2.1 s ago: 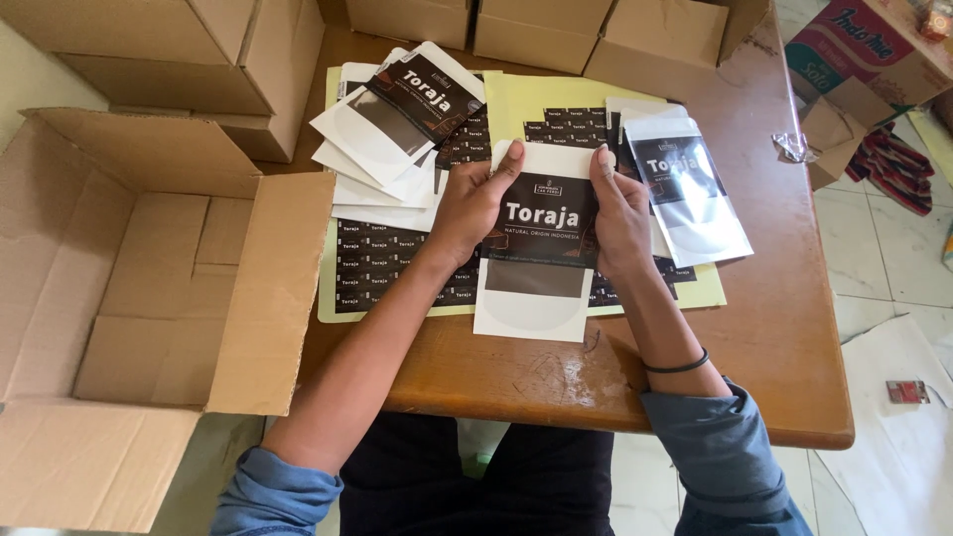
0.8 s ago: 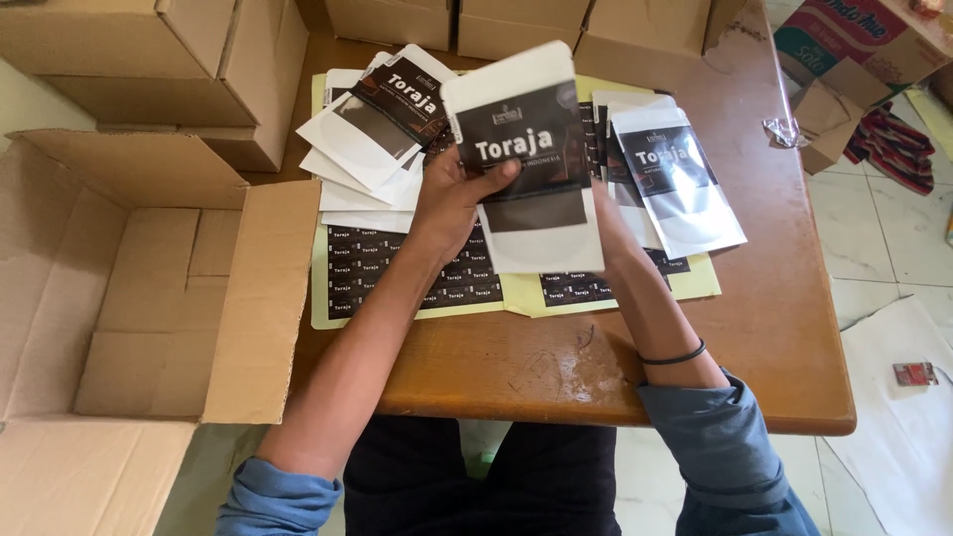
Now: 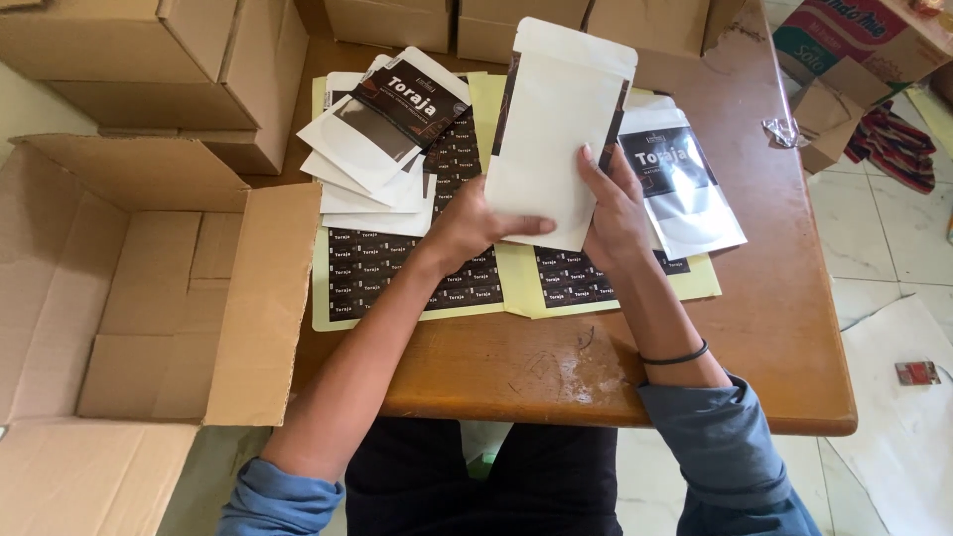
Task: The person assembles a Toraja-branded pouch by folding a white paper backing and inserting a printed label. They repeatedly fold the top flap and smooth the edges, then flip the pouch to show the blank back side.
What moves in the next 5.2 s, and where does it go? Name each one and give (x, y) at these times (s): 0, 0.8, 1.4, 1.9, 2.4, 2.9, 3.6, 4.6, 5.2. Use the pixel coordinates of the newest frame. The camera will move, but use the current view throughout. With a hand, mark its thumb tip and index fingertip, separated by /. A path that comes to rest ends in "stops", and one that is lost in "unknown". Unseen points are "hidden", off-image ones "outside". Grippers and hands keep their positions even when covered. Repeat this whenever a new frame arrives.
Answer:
white Toraja pouch with dark label: (555, 140) (524, 112) (519, 114) (524, 118) (527, 119) (532, 124) (531, 117) (536, 107) (525, 120)
left hand: (566, 230)/(548, 205) (533, 208)/(516, 182) (537, 207)/(523, 189) (544, 200)/(524, 184) (539, 199)/(521, 179) (526, 186)/(511, 171) (540, 201)/(523, 184) (540, 186)/(522, 171) (531, 185)/(515, 170)
right hand: (579, 146)/(578, 140) (535, 186)/(541, 168) (533, 195)/(539, 187) (536, 190)/(546, 176) (539, 191)/(546, 180) (537, 192)/(546, 175) (532, 196)/(543, 176) (541, 193)/(550, 178) (532, 192)/(545, 179)

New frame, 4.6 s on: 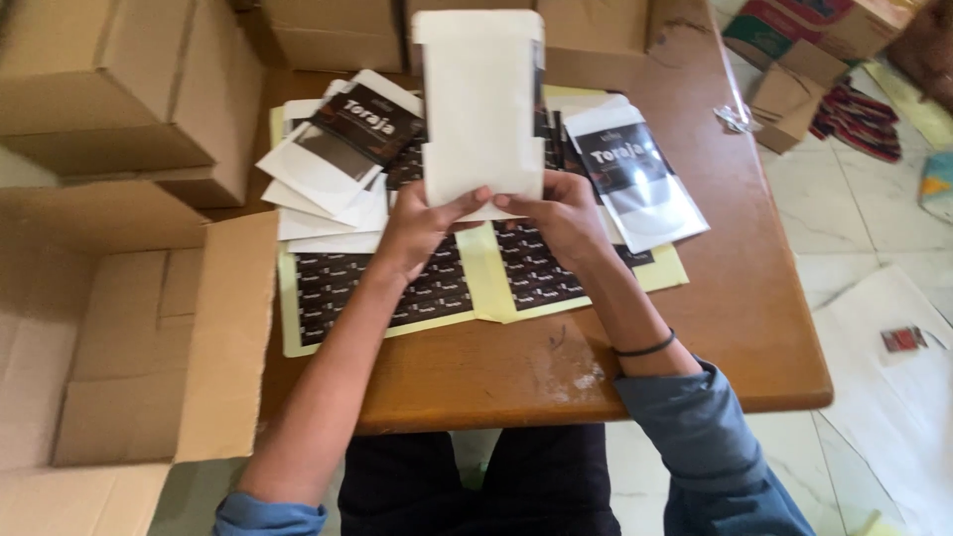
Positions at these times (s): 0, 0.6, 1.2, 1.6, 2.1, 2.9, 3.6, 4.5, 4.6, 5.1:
white Toraja pouch with dark label: (481, 118) (470, 131) (476, 134) (479, 137) (479, 143) (483, 156) (482, 167) stops
left hand: (492, 194)/(477, 181) (484, 193)/(469, 180) (474, 177)/(468, 180) (474, 175)/(471, 182) (489, 193)/(475, 183) (477, 180)/(467, 178) (487, 191)/(473, 185) (488, 191)/(475, 187) (482, 188)/(470, 187) (481, 185)/(473, 185)
right hand: (495, 200)/(504, 185) (483, 200)/(496, 186) (480, 196)/(493, 175) (485, 194)/(498, 177) (485, 190)/(496, 176) (495, 175)/(499, 175) (495, 179)/(501, 174) (490, 191)/(501, 174) (491, 190)/(500, 172) (493, 180)/(500, 173)

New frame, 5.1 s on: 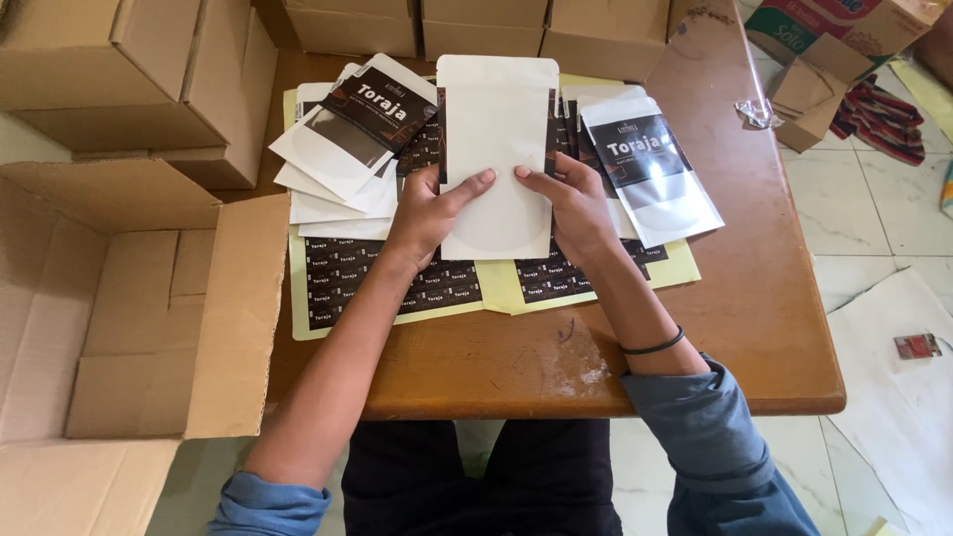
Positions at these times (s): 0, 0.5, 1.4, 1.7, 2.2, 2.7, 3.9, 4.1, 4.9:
white Toraja pouch with dark label: (497, 159) (498, 162) (498, 184) (498, 187) (498, 193) (501, 210) (501, 244) (502, 245) (498, 254)

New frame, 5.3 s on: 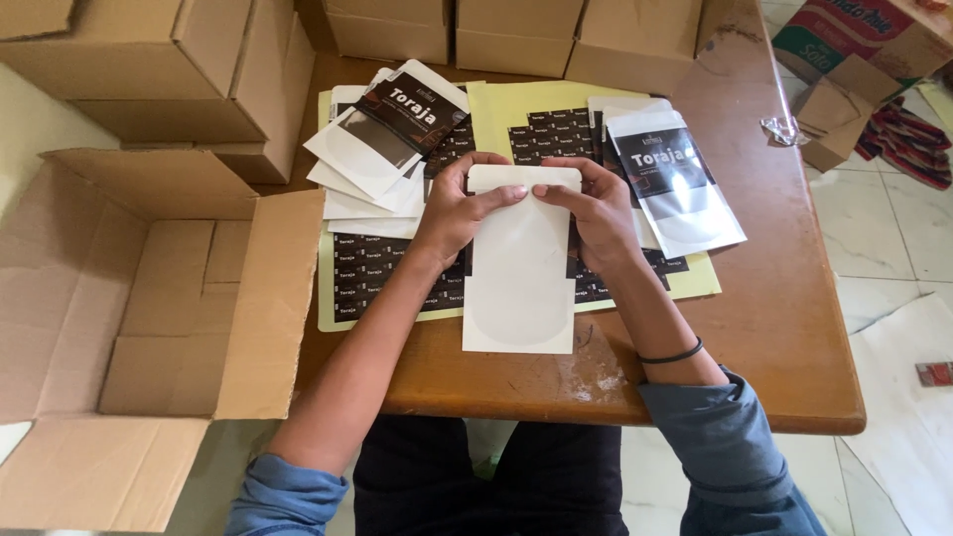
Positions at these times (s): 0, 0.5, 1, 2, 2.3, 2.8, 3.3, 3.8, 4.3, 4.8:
white Toraja pouch with dark label: (521, 259) (520, 256) (522, 255) (521, 245) (523, 242) (524, 243) (524, 237) stops
left hand: (526, 198)/(506, 166) (524, 195)/(505, 164) (527, 197)/(509, 163) (526, 172)/(507, 197) (534, 173)/(516, 193) (536, 171)/(518, 183) (516, 165)/(505, 166) (506, 159)/(495, 163) (494, 154)/(483, 166) (493, 162)/(463, 151)
right hand: (530, 192)/(543, 161) (532, 192)/(544, 159) (530, 193)/(544, 160) (527, 177)/(537, 180) (530, 171)/(541, 173) (532, 172)/(544, 175) (536, 165)/(546, 169) (548, 164)/(555, 172) (551, 163)/(561, 161) (560, 163)/(578, 148)

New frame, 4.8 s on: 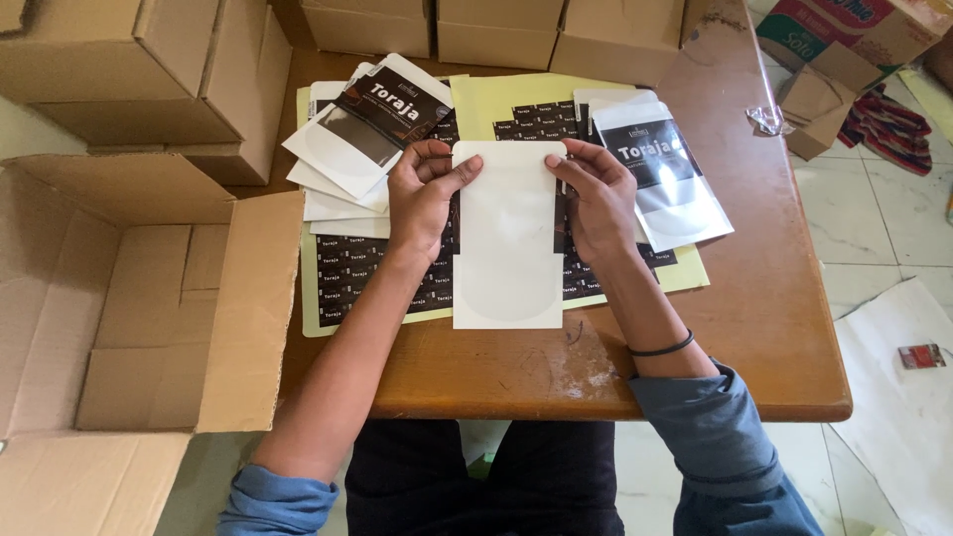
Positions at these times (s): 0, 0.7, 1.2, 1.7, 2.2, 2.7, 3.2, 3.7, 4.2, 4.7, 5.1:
left hand: (478, 158)/(447, 148) (475, 150)/(452, 147) (478, 151)/(456, 146) (486, 157)/(464, 146) (499, 165)/(478, 147) (503, 171)/(477, 150) (505, 177)/(482, 150) stops
right hand: (546, 158)/(564, 143) (552, 163)/(566, 141) (554, 163)/(568, 142) (531, 173)/(547, 146) (528, 176)/(546, 147) stops

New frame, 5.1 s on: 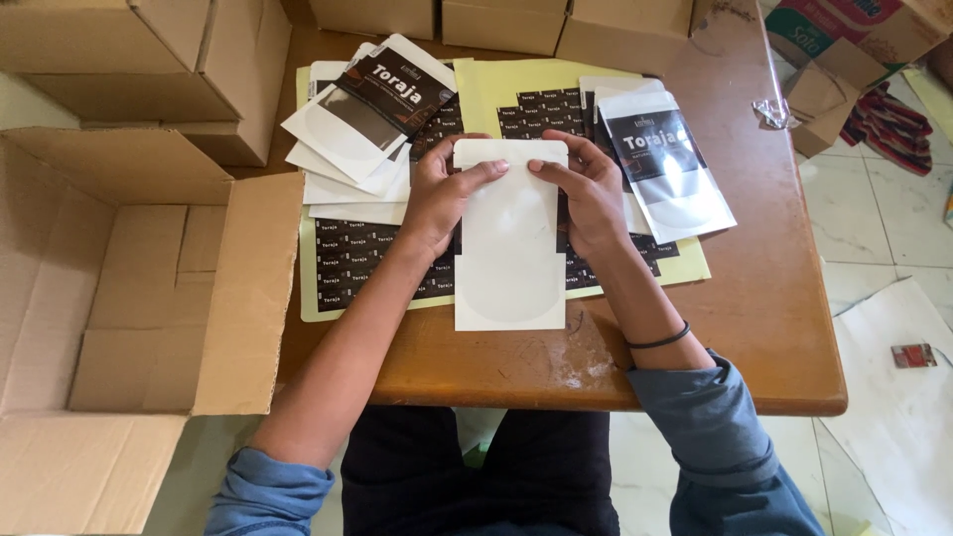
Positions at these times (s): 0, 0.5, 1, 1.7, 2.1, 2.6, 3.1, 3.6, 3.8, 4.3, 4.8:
left hand: (510, 165)/(489, 137) (511, 169)/(490, 139) (511, 168)/(487, 139) (511, 166)/(487, 139) (515, 168)/(488, 139) (514, 170)/(488, 144) (507, 158)/(481, 139) (485, 145)/(461, 134) (489, 145)/(466, 127) (460, 136)/(480, 158) (454, 131)/(475, 164)
right hand: (529, 168)/(547, 136) (528, 169)/(545, 137) (525, 170)/(542, 137) (521, 172)/(541, 135) (521, 171)/(541, 131) (522, 172)/(540, 135) (533, 162)/(551, 131) (542, 144)/(546, 140) (540, 133)/(527, 159) (566, 141)/(545, 174) (544, 131)/(522, 168)

